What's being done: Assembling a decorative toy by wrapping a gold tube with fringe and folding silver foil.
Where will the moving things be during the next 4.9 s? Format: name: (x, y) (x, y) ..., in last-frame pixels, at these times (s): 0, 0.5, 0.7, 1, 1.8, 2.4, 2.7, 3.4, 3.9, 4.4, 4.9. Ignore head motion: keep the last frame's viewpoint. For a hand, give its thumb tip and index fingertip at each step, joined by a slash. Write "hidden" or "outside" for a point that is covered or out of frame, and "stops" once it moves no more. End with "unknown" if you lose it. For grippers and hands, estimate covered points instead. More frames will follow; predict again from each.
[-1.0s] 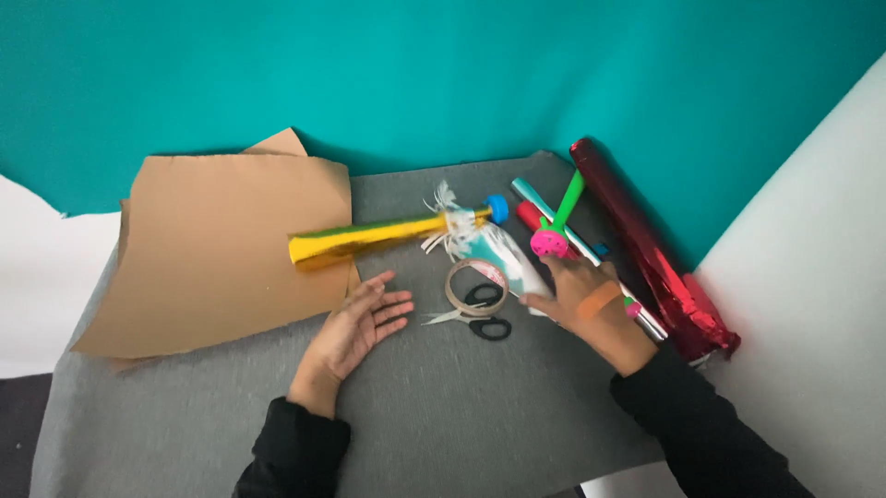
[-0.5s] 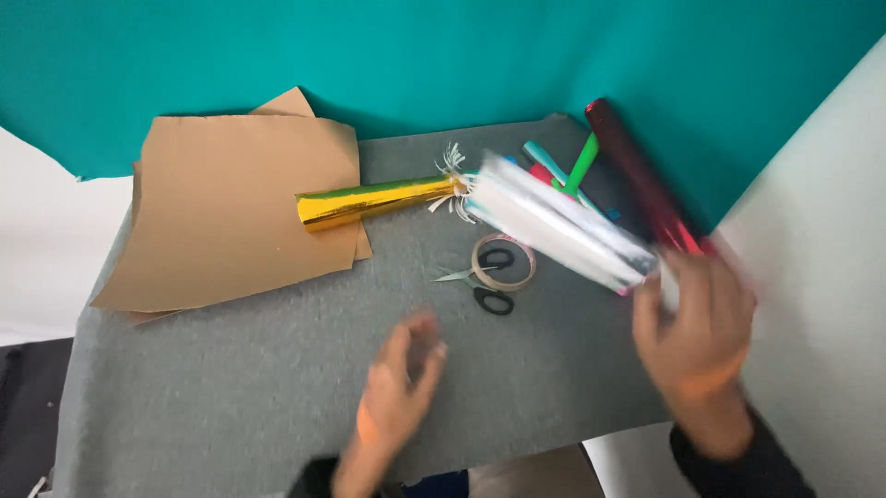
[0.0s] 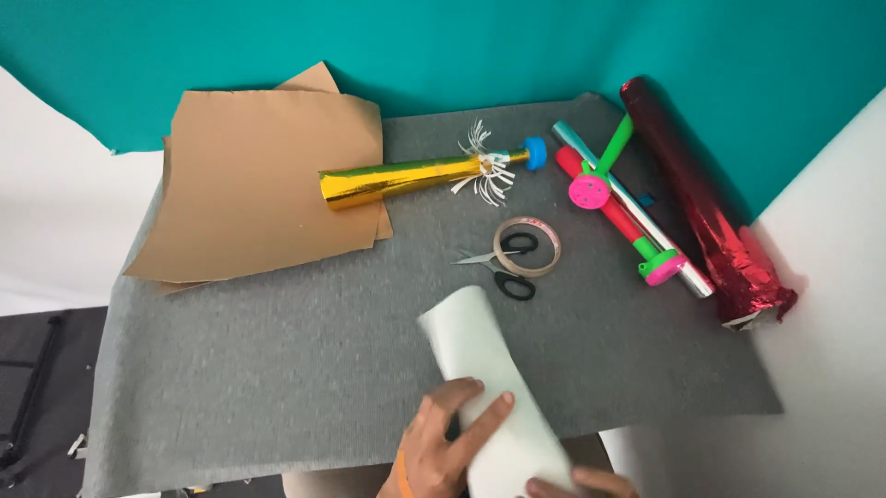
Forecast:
silver foil sheet: (493, 394) (492, 392) (486, 363) (477, 358) (483, 365) (484, 344) (457, 299) (457, 304) (460, 297) (476, 269) (473, 250)
left hand: (492, 429)/(504, 398) (484, 444)/(492, 420) (470, 412)/(461, 406) (472, 400)/(449, 379) (477, 342)/(455, 303) (473, 319)/(468, 284) (442, 265)/(439, 256) (442, 263)/(436, 272) (441, 264)/(429, 254) (452, 278)/(430, 271) (449, 279)/(429, 279)

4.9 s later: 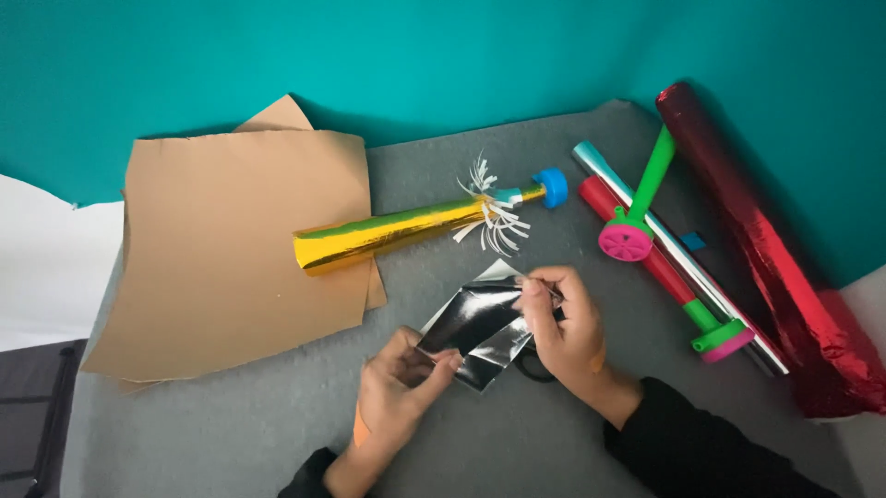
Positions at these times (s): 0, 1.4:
silver foil sheet: (480, 324) (504, 388)
left hand: (454, 359)/(430, 358) (464, 329)/(471, 331)
right hand: (533, 286)/(526, 286) (458, 317)/(460, 313)

